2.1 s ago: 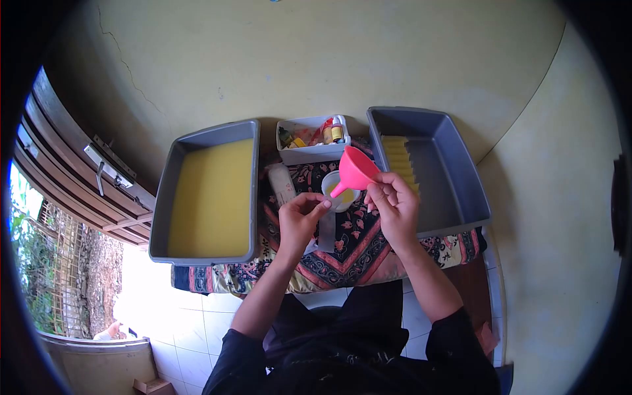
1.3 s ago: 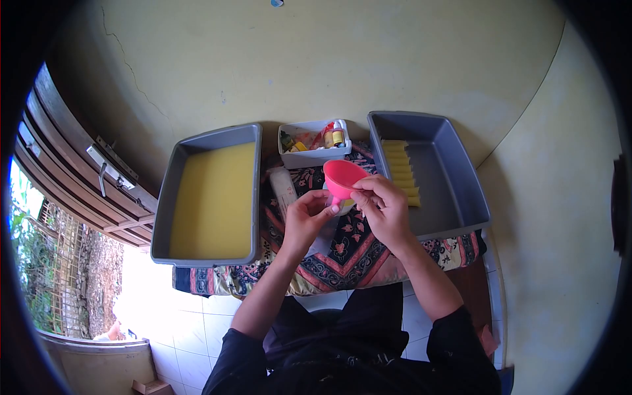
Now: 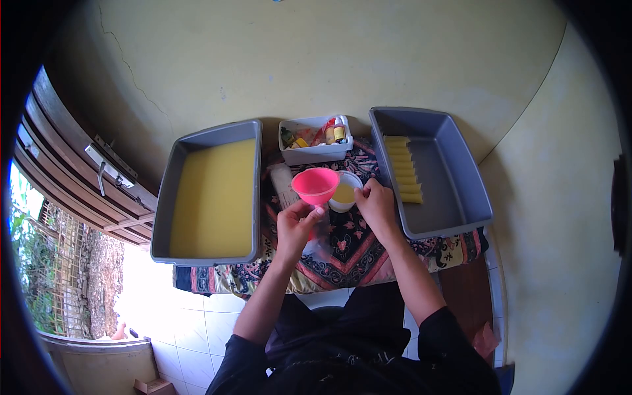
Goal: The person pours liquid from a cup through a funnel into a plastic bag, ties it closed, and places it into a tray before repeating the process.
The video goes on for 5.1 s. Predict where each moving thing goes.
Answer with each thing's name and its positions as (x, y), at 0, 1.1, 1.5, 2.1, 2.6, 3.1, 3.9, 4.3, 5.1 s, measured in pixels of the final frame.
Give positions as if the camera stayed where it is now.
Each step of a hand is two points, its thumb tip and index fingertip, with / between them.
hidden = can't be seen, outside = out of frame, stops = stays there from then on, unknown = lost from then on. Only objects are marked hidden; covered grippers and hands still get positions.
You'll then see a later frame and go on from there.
pink funnel: (316, 187) (334, 192) (341, 187) (337, 187) (335, 187) (334, 186) (333, 190) (334, 189) (316, 178)
translucent measuring cup: (344, 192) (349, 138) (350, 137) (343, 141) (340, 141) (341, 135) (337, 147) (341, 138) (361, 163)
narrow clear plastic bag: (321, 237) (329, 241) (335, 237) (333, 233) (333, 230) (330, 234) (332, 235) (330, 236) (318, 227)
left hand: (322, 207)/(322, 200) (337, 213)/(335, 207) (344, 211)/(343, 202) (341, 209)/(339, 198) (341, 208)/(339, 198) (339, 211)/(337, 201) (340, 212)/(337, 202) (339, 214)/(337, 203) (313, 200)/(315, 194)
right hand: (356, 186)/(366, 188) (370, 134)/(376, 154) (375, 130)/(385, 153) (368, 133)/(382, 155) (366, 132)/(380, 154) (367, 130)/(375, 152) (366, 136)/(379, 160) (367, 133)/(377, 157) (376, 164)/(379, 179)

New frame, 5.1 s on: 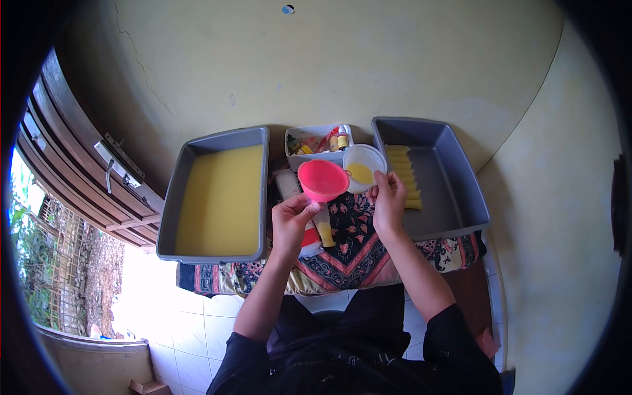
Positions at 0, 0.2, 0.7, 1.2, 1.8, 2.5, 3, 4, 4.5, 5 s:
pink funnel: (322, 181) (313, 176) (313, 173) (344, 175) (344, 195) stops
translucent measuring cup: (363, 167) (355, 186) (343, 199) stops
narrow clear plastic bag: (323, 227) (321, 223) (321, 219) (332, 224) (326, 220) (338, 204) (344, 224) (329, 229) (333, 225) (331, 240)
left hand: (318, 201)/(320, 196) (313, 197)/(317, 191) (311, 194)/(315, 190) (333, 198)/(332, 190) (330, 198)/(330, 195) (316, 185)/(338, 187) (339, 205)/(354, 212) (334, 214)/(339, 216) (334, 228)/(334, 233) (337, 233)/(335, 228)
right hand: (378, 169)/(380, 183) (366, 184)/(369, 196) (353, 200)/(362, 202) (350, 190)/(358, 180) (348, 205)/(354, 193) (343, 175)/(343, 179) (352, 175)/(348, 181) (348, 211)/(351, 211) (356, 203)/(355, 215) (338, 222)/(343, 222)

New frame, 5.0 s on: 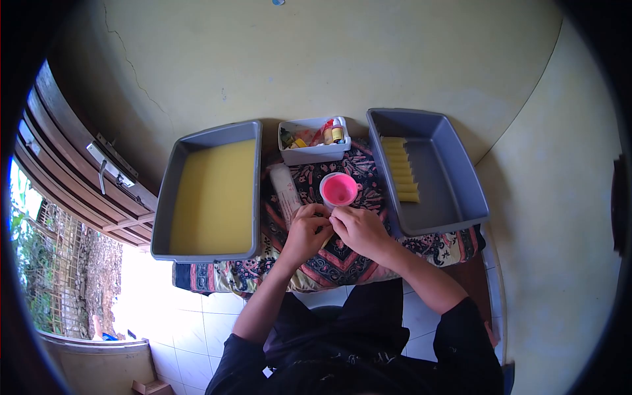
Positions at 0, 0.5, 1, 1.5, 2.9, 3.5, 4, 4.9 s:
right hand: (333, 217)/(338, 217) (335, 222)/(336, 228) (338, 232)/(343, 230) (340, 230)/(341, 227) (337, 229)/(336, 231) (336, 227)/(337, 227) (336, 226)/(338, 222) (340, 217)/(344, 222)

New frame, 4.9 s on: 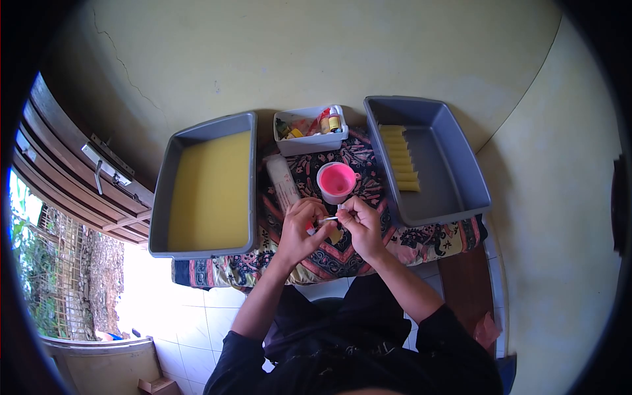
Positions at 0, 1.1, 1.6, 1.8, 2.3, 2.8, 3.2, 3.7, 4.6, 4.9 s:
narrow clear plastic bag: (334, 229) (336, 227) (328, 229) (328, 230) (332, 220) (340, 220) (338, 217) (324, 215) (356, 201) (394, 195)
left hand: (333, 223)/(322, 218) (327, 212)/(324, 213) (328, 208)/(331, 208) (327, 211)/(330, 211) (337, 210)/(338, 205) (342, 221)/(342, 218) (339, 220)/(342, 218) (308, 205)/(316, 201) (326, 202)/(325, 197) (370, 195)/(366, 192)
right hand: (338, 208)/(342, 213) (339, 204)/(341, 209) (343, 191)/(342, 199) (347, 187)/(346, 195) (347, 187)/(345, 195) (362, 194)/(362, 202) (354, 187)/(354, 195) (334, 213)/(340, 183) (386, 197)/(387, 196) (420, 190)/(421, 185)

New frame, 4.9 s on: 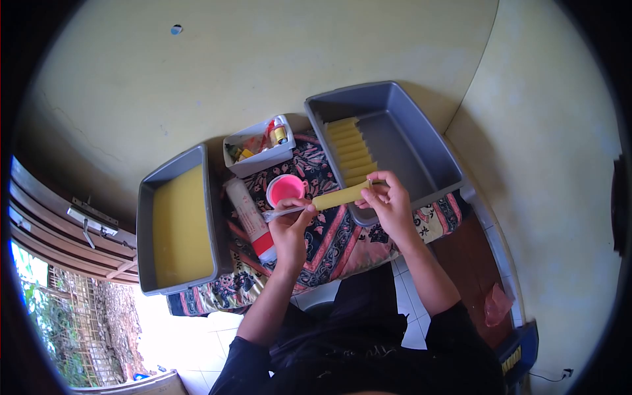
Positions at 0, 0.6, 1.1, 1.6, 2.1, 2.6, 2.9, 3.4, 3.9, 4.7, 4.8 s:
narrow clear plastic bag: (334, 198) (368, 184) (368, 188) (365, 187) (366, 187) (358, 187) stops
left hand: (310, 204)/(305, 202) (348, 175)/(353, 177) (344, 182)/(343, 184) (348, 182)/(341, 180) (354, 180)/(350, 181) (329, 199)/(331, 192) (277, 231)/(278, 222) (268, 255)/(254, 234) (267, 250)/(254, 232) (273, 242)/(259, 227) (273, 242)/(259, 226)
right hand: (365, 186)/(367, 179) (383, 173)/(381, 172) (392, 176)/(386, 175) (386, 186)/(381, 186) (382, 182)/(381, 178) (350, 181)/(354, 176) (321, 198)/(323, 192) (273, 245)/(273, 229) (270, 238)/(269, 223) (291, 202)/(289, 195) (288, 196)/(286, 190)

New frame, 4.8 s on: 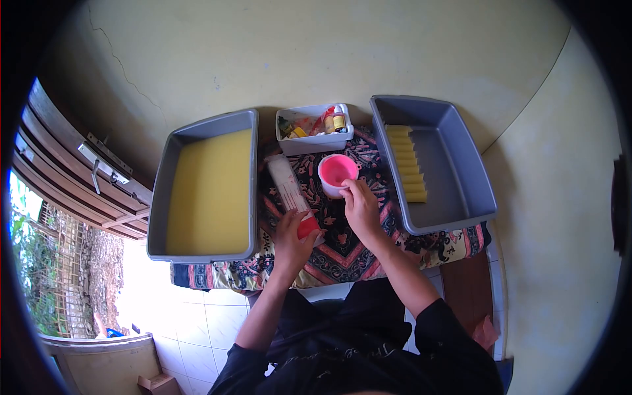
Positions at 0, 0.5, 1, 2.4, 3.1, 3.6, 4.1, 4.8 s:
pink funnel: (339, 170) (326, 158) stops
translucent measuring cup: (338, 177) (326, 164) stops
red and white pack of plastic bags: (291, 195) (287, 184) (292, 196) (308, 198) (312, 201) (312, 200) (311, 200) (305, 199)
left hand: (315, 230)/(304, 211) (320, 200)/(314, 181) (300, 225)/(296, 211) (334, 206)/(337, 189) (321, 215)/(323, 190) (353, 216)/(356, 195) (355, 208)/(356, 198) (340, 198)/(346, 190)
right hand: (344, 188)/(345, 181) (334, 173)/(334, 165) (319, 231)/(322, 217) (347, 203)/(344, 192) (359, 206)/(363, 190) (362, 204)/(365, 194) (365, 191)/(362, 185) (405, 204)/(411, 193)

